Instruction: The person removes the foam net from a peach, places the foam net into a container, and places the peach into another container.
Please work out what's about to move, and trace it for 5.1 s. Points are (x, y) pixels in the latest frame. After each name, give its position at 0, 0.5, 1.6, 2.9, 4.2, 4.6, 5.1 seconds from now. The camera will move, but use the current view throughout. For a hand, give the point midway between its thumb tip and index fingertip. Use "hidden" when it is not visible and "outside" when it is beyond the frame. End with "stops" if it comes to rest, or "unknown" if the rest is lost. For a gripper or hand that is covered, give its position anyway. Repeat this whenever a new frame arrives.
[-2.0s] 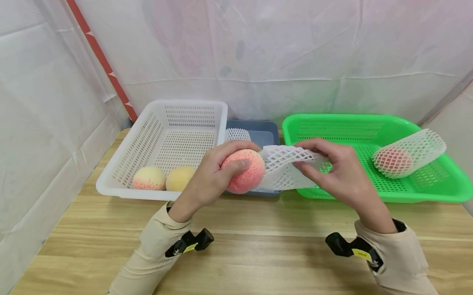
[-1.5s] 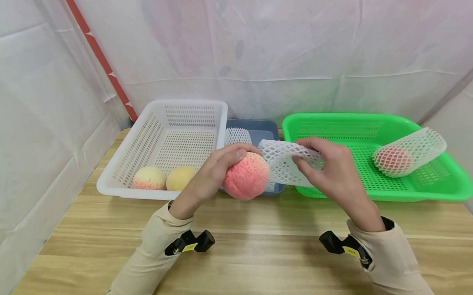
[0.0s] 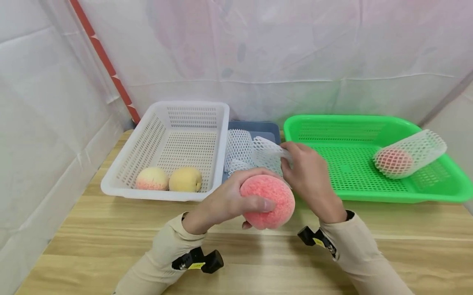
pink-red peach: (268, 202) (253, 191) (229, 165) stops
white foam net: (268, 155) (257, 151) (260, 149) (258, 143) (257, 143) (261, 140) (265, 152)
left hand: (286, 197) (272, 185) (241, 152) (245, 154) (246, 153) (245, 152) (248, 156)
right hand: (291, 153) (280, 148) (278, 140) (263, 150) (266, 144) (258, 152) (234, 175)

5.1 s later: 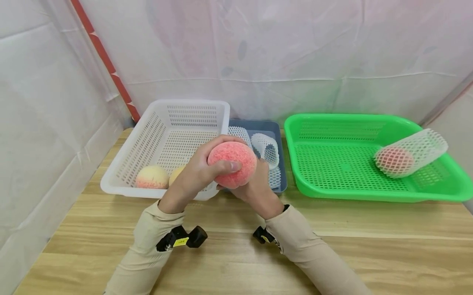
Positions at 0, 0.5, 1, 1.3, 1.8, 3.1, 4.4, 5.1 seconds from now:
pink-red peach: (232, 165) (231, 163) (227, 160) (210, 145) (192, 142) (184, 148) (162, 157) (171, 158)
left hand: (248, 155) (247, 153) (243, 149) (223, 139) (206, 136) (197, 142) (173, 154) (182, 152)

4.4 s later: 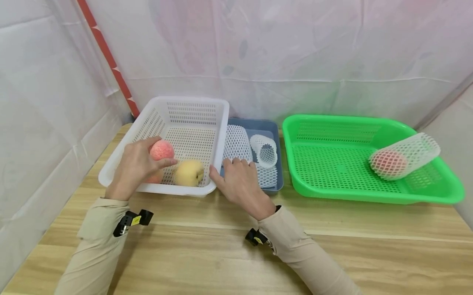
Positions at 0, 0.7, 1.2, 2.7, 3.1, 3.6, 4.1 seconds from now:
pink-red peach: (161, 153) (170, 155) (173, 157) hidden (171, 163) stops
left hand: (172, 151) (181, 149) (183, 153) (204, 153) (226, 158) (248, 152) (289, 164)
right hand: (226, 172) (226, 171) (226, 171) (232, 169) (249, 173) (278, 187) (331, 179)

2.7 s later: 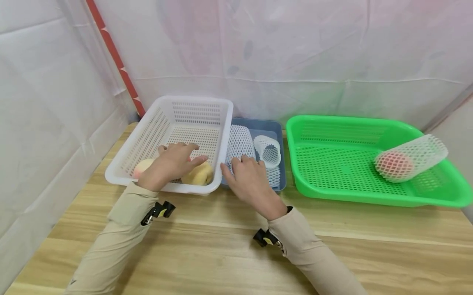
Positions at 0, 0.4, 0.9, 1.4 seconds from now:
left hand: (208, 152) (230, 158) (251, 152) (293, 164)
right hand: (236, 169) (252, 173) (281, 187) (335, 180)

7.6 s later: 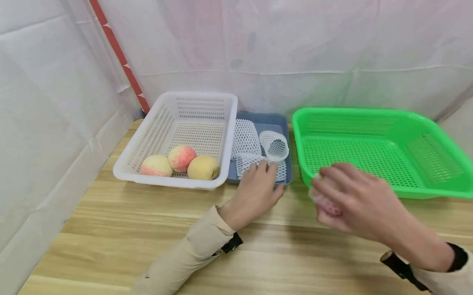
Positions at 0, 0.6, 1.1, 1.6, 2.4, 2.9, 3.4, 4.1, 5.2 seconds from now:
pale yellow peach with pink blush: (331, 199) (289, 222) (287, 220) (272, 230) (269, 231) (278, 216) (287, 196) (289, 160) (284, 159)
white foam net: (336, 202) (300, 222) (294, 222) (282, 234) (275, 234) (286, 220) (296, 201) (299, 162) (299, 159)
left hand: (287, 181) (269, 206) (263, 207) (261, 213) (256, 236) (270, 216) (275, 186) (273, 148) (286, 157)
right hand: (324, 195) (284, 224) (293, 221) (305, 223) (280, 241) (293, 225) (299, 202) (299, 163) (306, 157)

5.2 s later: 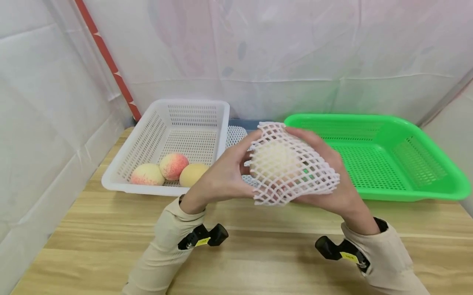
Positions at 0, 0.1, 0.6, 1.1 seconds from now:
pale yellow peach with pink blush: (276, 166) (271, 166) (271, 164) (253, 150)
white foam net: (290, 166) (289, 164) (290, 163) (274, 152)
left hand: (278, 164) (279, 162) (277, 158) (259, 151)

